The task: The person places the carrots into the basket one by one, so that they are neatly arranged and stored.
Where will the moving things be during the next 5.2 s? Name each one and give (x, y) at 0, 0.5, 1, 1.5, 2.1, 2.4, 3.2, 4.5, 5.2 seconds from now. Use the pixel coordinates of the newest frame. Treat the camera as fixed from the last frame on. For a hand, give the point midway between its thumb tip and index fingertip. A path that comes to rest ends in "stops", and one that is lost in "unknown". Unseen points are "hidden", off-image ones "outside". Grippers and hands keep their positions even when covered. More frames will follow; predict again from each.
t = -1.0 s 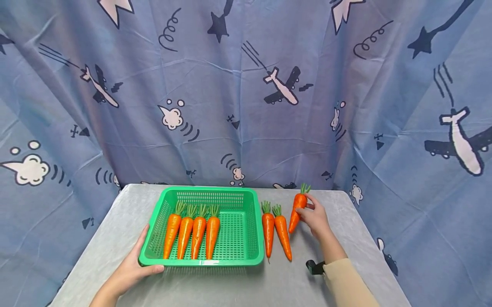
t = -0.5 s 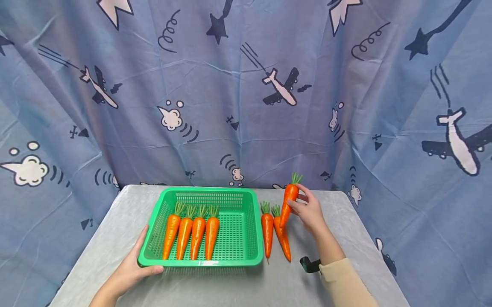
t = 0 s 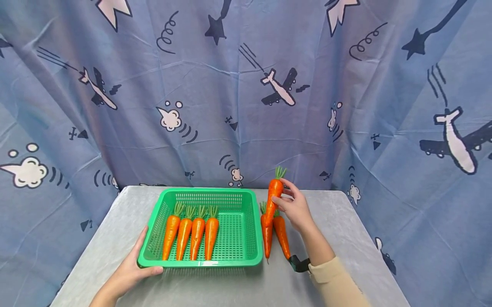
orange carrot with green top: (273, 200) (256, 203) (237, 209) (212, 218) (185, 228) (182, 230) (172, 233) (176, 234) (177, 234)
right hand: (284, 187) (266, 190) (246, 195) (221, 202) (195, 212) (192, 214) (185, 221) (192, 215) (216, 206)

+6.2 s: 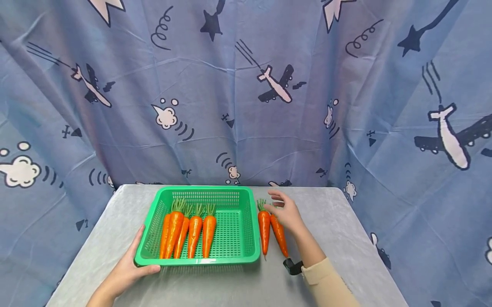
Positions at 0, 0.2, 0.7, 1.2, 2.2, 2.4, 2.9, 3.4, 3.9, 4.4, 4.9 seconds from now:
orange carrot with green top: (278, 234) (278, 234) (278, 234) (279, 233) (280, 215) (277, 211) (268, 209) (252, 210) (233, 214) (214, 219) (202, 221)
right hand: (274, 198) (280, 202) (285, 212) (284, 218) (288, 200) (286, 196) (277, 192) (261, 193) (241, 196) (224, 201) (211, 204)

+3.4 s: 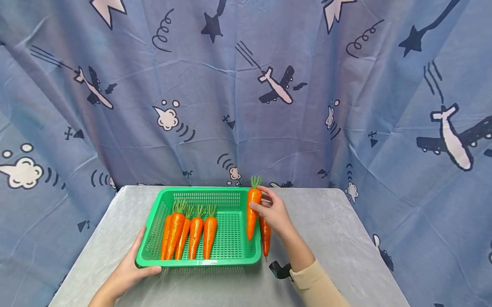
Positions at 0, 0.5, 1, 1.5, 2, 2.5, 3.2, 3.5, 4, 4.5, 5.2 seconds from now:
orange carrot with green top: (253, 211) (234, 215) (215, 220) (202, 222) (196, 226) (189, 232) stops
right hand: (262, 194) (242, 197) (225, 202) (212, 205) (203, 209) (195, 217) (197, 220) (199, 217) (205, 216) (222, 210) (257, 200)

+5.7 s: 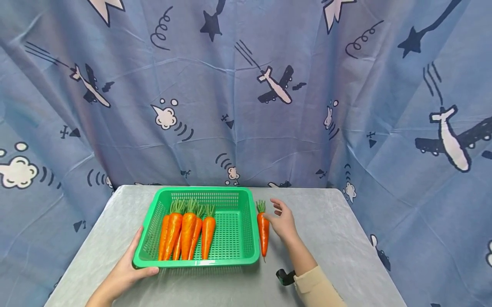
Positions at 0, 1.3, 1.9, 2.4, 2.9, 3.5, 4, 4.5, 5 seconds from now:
orange carrot with green top: (264, 233) (267, 227) (268, 215) (262, 206) (243, 208) (219, 216) (205, 225) (202, 229) (201, 231)
right hand: (275, 206) (275, 213) (277, 201) (272, 192) (252, 193) (227, 201) (213, 209) (210, 214) (208, 219)

